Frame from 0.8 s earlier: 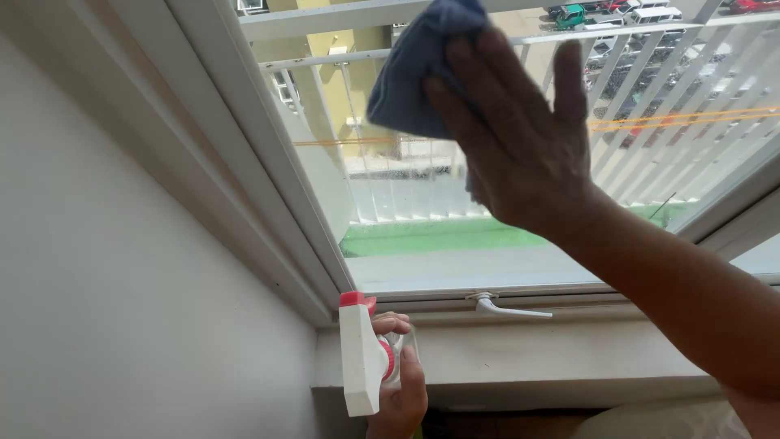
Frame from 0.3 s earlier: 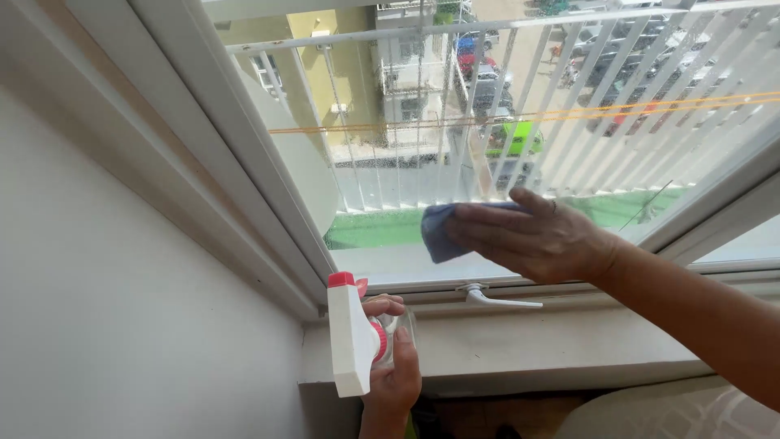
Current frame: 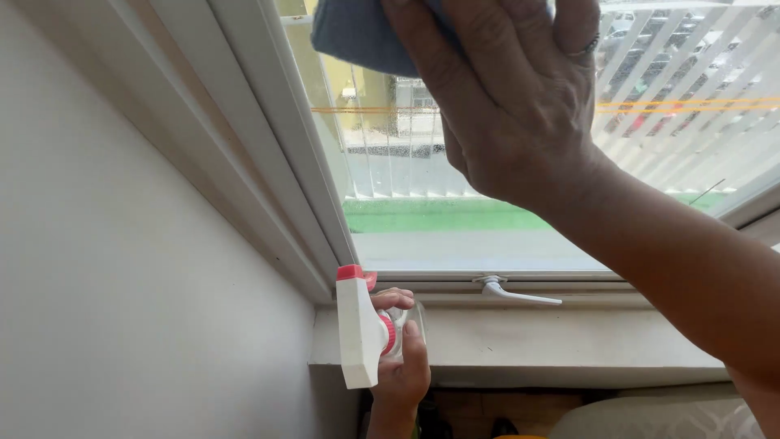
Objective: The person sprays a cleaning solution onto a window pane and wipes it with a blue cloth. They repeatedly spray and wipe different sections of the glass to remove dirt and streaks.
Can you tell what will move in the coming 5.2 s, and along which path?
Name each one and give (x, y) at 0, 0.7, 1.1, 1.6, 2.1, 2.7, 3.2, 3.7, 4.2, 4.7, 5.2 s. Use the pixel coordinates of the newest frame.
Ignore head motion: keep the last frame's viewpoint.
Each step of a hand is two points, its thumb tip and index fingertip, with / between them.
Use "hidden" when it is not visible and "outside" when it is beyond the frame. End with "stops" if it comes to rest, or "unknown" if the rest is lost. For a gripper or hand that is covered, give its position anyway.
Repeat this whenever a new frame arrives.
blue cloth: (366, 34) (502, 273) (675, 226) (565, 245) (548, 233) (571, 182) (588, 242) outside outside outside outside
clear spray bottle with white and red head: (374, 330) (399, 330) (497, 298) (483, 277) (457, 273) (481, 277) (542, 274) (769, 277) outside outside outside
left hand: (405, 323)/(400, 302) (436, 322)/(429, 304) (523, 298)/(529, 285) (515, 282)/(511, 263) (491, 280)/(470, 253) (514, 277)/(506, 256) (566, 289)/(561, 270) outside outside outside outside
right hand: (454, 67)/(393, 11) (521, 289)/(514, 281) (680, 242)/(671, 227) (588, 267)/(571, 256) (565, 254)/(547, 243) (583, 201)/(570, 186) (592, 264)/(587, 252) outside outside outside outside

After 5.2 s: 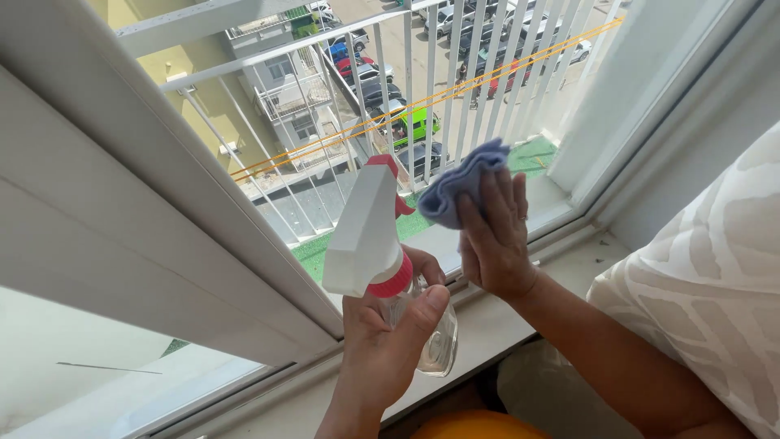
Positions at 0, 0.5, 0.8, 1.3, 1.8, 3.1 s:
blue cloth: (461, 185) (532, 157) (582, 137) (539, 104) (432, 162) (440, 167)
clear spray bottle with white and red head: (388, 266) (480, 220) (408, 268) (344, 359) (336, 374) (378, 354)
left hand: (439, 286)/(412, 221) (510, 252)/(475, 187) (449, 295)/(408, 226) (394, 357)/(353, 302) (382, 359)/(324, 309) (421, 339)/(372, 293)
right hand: (465, 231)/(461, 199) (444, 286)/(447, 247) (550, 180)/(590, 141) (504, 169)/(539, 113) (429, 225)/(434, 184) (454, 221)/(442, 188)

